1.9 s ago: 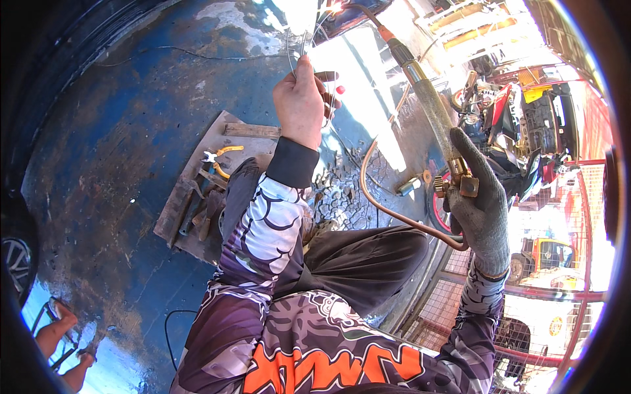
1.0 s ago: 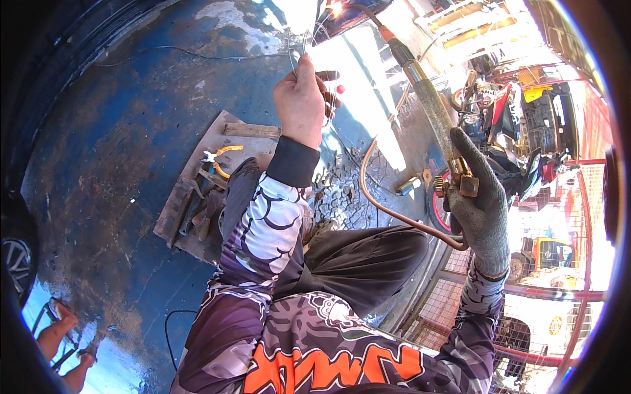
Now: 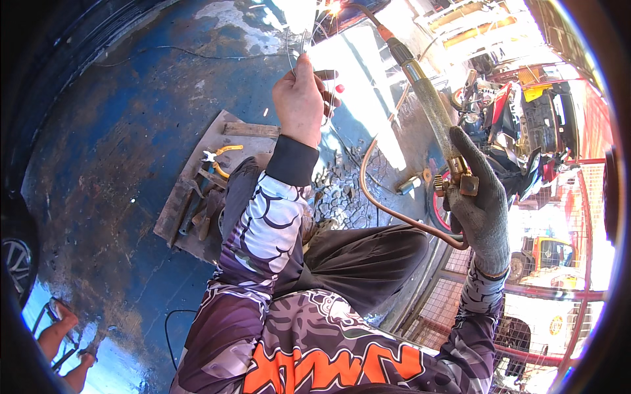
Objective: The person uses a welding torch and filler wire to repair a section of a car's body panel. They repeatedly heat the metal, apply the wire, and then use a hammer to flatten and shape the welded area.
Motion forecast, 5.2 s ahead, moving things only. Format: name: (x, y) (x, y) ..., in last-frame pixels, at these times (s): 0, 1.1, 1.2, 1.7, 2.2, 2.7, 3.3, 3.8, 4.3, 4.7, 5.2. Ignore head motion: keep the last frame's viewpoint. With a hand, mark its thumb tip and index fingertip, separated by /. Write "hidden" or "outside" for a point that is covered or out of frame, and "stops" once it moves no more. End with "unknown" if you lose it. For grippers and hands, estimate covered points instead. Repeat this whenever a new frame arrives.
brass gas welding torch with hose: (426, 96) (426, 98) (426, 98) (427, 100) (430, 106) (566, 179) (473, 170) (412, 114) (396, 107) (368, 126) (484, 166)
coil of filler wire: (308, 50) (308, 51) (307, 51) (307, 51) (298, 56) (293, 59) (284, 62) (289, 22) (287, 20) (296, 42) (292, 42)
left hand: (304, 57)/(315, 87) (305, 58)/(315, 88) (305, 58)/(316, 88) (303, 58)/(315, 87) (289, 58)/(303, 87) (277, 59)/(292, 86) (277, 66)/(288, 75) (291, 29)/(296, 29) (284, 26)/(290, 34) (291, 51)/(305, 63) (283, 49)/(303, 65)
right hand: (454, 198)/(456, 141) (457, 203)/(456, 144) (456, 204)/(456, 144) (457, 206)/(457, 147) (458, 208)/(459, 151) (535, 208)/(527, 186) (435, 211)/(431, 183) (335, 202)/(350, 155) (339, 196)/(357, 151) (336, 217)/(354, 176) (436, 229)/(436, 195)

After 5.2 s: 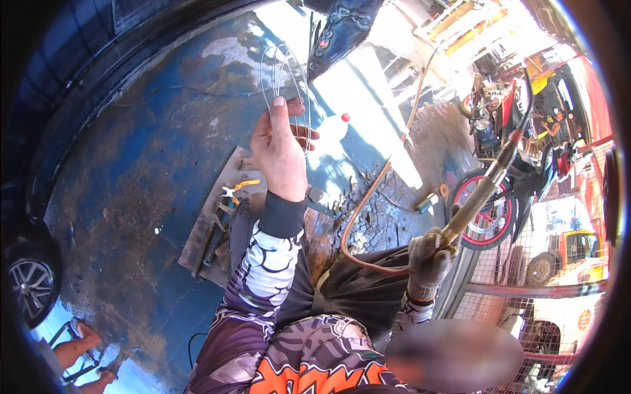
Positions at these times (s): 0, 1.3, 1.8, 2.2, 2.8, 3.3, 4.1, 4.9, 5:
brass gas welding torch with hose: (485, 189) (457, 255) (438, 277) (434, 274) (439, 267) hidden hidden hidden hidden
coil of filler wire: (285, 91) (242, 93) (222, 93) hidden hidden hidden hidden hidden hidden
metal-handled body hammer: (233, 215) (233, 215) (233, 215) (233, 215) (233, 215) (233, 215) hidden (207, 187) (209, 182)
dark metal dolly block: hidden hidden hidden hidden hidden hidden (308, 221) (327, 206) (332, 204)
left hand: (277, 100)/(299, 111) (236, 98)/(244, 103) (215, 97)/(218, 101) (237, 175)/(231, 179) (273, 222)/(266, 212) (205, 228)/(199, 231) (201, 243)/(193, 243) (214, 209)/(212, 204) (217, 207)/(216, 202)
right hand: (442, 254)/(443, 219) (434, 260)/(426, 256) (424, 290)/(417, 288) (427, 289)/(420, 289) (325, 248)/(329, 250) (363, 250)/(363, 250) (309, 225)/(316, 219) (333, 204)/(325, 198) (341, 202)/(331, 196)

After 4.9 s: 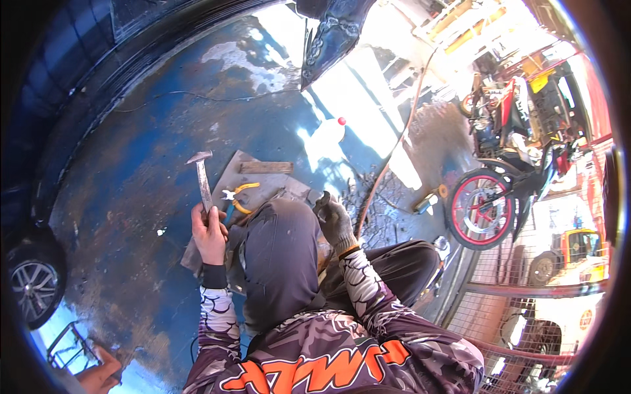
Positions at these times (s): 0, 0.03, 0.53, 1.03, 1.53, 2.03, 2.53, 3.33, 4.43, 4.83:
metal-handled body hammer: (204, 187) (207, 183) (246, 146) (222, 125) (264, 211) (312, 193) (328, 191) (317, 172) (354, 54) (351, 52)
dark metal dolly block: (322, 205) (327, 203) (364, 185) (379, 180) (401, 187) (415, 189) (433, 204) (426, 197) (373, 48) (374, 46)
left hand: (212, 208)/(211, 204) (215, 206)/(214, 202) (244, 177)/(247, 172) (231, 158)/(236, 153) (256, 200)/(256, 187) (319, 220)/(320, 208) (324, 227)/(331, 215) (315, 217)/(321, 202) (376, 87)/(336, 55) (373, 87)/(330, 55)
right hand: (328, 203)/(321, 198) (335, 201)/(326, 196) (377, 174)/(363, 174) (398, 164)/(379, 163) (417, 173)/(401, 170) (430, 172)/(412, 174) (445, 192)/(431, 193) (438, 185)/(423, 184) (373, 39)/(376, 50) (376, 32)/(369, 51)

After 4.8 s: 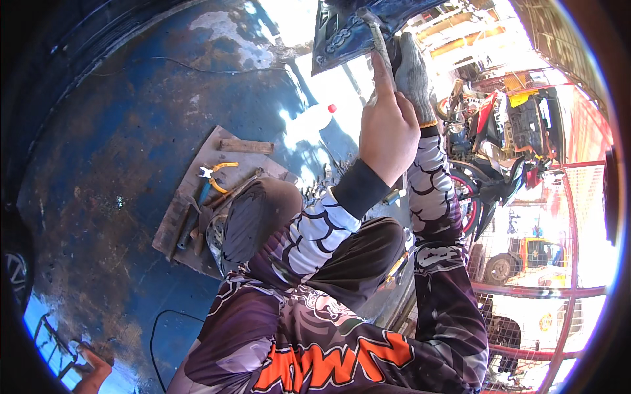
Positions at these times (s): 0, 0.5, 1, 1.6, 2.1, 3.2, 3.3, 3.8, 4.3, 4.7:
metal-handled body hammer: (383, 55) (383, 56) (376, 52) (382, 56) (386, 58) (380, 58) (370, 74) (294, 131) (296, 81) (302, 90)
dark metal dolly block: (395, 51) (394, 51) (394, 54) (397, 52) (407, 43) (405, 42) (401, 46) (353, 120) (330, 83) (329, 80)
left hand: (398, 94)/(364, 54) (399, 97)/(365, 52) (390, 93)/(356, 52) (391, 96)/(362, 55) (401, 99)/(368, 58) (393, 101)/(360, 59) (378, 126)/(354, 84) (303, 166)/(284, 128) (302, 120)/(284, 82) (300, 125)/(286, 90)
right hand: (401, 38)/(390, 54) (396, 39)/(395, 51) (409, 39)/(390, 48) (410, 35)/(390, 47) (427, 23)/(411, 40) (426, 24)/(403, 36) (433, 31)/(408, 37) (380, 108)/(357, 103) (322, 76)/(335, 70) (327, 71)/(336, 66)

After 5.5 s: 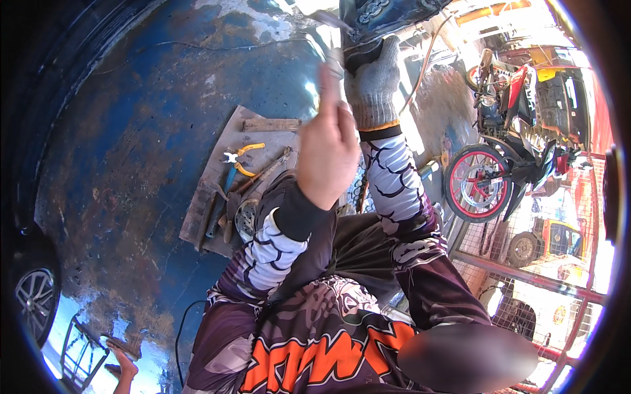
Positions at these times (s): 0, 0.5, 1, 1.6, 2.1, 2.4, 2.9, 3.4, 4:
metal-handled body hammer: (335, 67) (344, 68) (356, 65) (343, 59) (368, 59) (367, 51) (377, 55) (380, 49) (378, 42)
dark metal dolly block: (364, 53) (366, 51) (375, 47) (375, 46) (383, 39) (395, 30) (385, 21) (399, 14) (393, 7)
left hand: (345, 108)/(319, 63) (343, 109)/(315, 69) (364, 109)/(342, 65) (355, 99)/(329, 59) (370, 99)/(353, 52) (374, 97)/(351, 51) (384, 88)/(359, 39) (395, 81)/(363, 36) (402, 74)/(367, 27)
right hand: (393, 40)/(371, 33) (382, 39)/(372, 31) (405, 34)/(376, 25) (408, 31)/(379, 22) (410, 31)/(388, 23) (427, 23)/(401, 11) (408, 10)/(384, 4) (410, 4)/outside (395, 1)/outside

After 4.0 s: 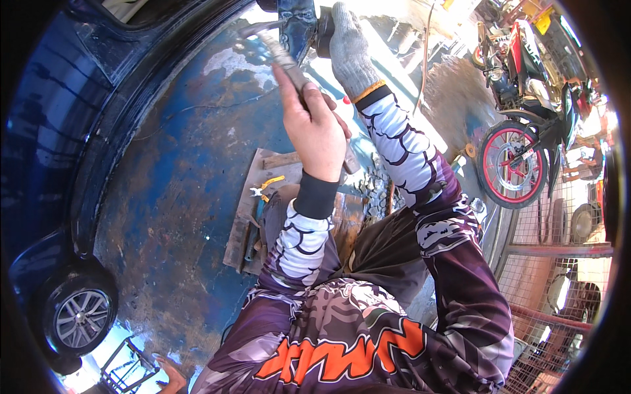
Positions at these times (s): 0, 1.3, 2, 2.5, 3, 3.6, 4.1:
metal-handled body hammer: (292, 73) (334, 38) (321, 53) (312, 54) (312, 53) (328, 50) (312, 62)
dark metal dolly block: (325, 32) (357, 14) (349, 23) (346, 26) (346, 26) (345, 24) (344, 32)
left hand: (316, 87)/(285, 65) (367, 69)/(331, 50) (349, 78)/(310, 60) (349, 81)/(311, 61) (342, 83)/(303, 64) (351, 80)/(315, 57) (334, 94)/(304, 68)
right hand: (323, 26)/(318, 25) (357, 25)/(359, 15) (371, 1)/(349, 12) outside/(346, 14) (327, 31)/(348, 14) (360, 5)/(341, 22) (356, 12)/(339, 12)

